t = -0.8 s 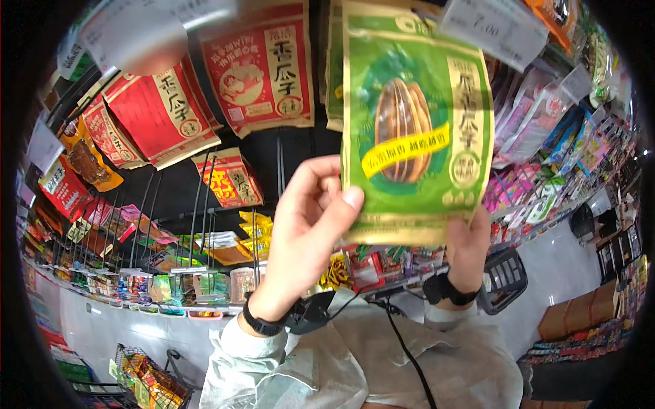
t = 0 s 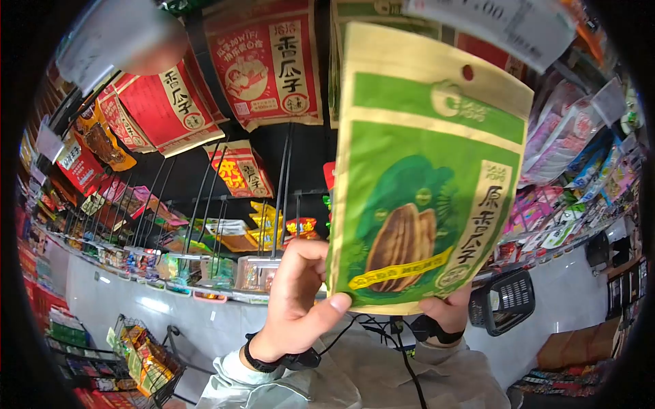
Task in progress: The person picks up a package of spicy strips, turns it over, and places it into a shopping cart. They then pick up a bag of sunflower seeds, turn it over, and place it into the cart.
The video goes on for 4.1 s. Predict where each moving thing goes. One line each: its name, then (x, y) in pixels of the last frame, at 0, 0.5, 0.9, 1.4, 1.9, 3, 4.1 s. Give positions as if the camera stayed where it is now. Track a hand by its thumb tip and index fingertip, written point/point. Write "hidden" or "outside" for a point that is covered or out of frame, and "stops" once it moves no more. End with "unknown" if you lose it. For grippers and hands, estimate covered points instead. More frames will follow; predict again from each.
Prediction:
green sunflower seed bag: (425, 179) (332, 274) (181, 332) (136, 378) (120, 356) (96, 342) (95, 354)
left hand: (350, 295)/(335, 252) (272, 326)/(270, 299) (175, 343)/(189, 333) (141, 380)/(146, 375) (123, 356)/(126, 345) (99, 354)/(102, 351) (99, 364)/(102, 365)
right hand: (418, 304)/(431, 252) (342, 332)/(339, 312) (201, 391)/(182, 369) (148, 370)/(142, 362) (122, 337)/(120, 334) (96, 337)/(99, 336) (95, 341)/(96, 342)

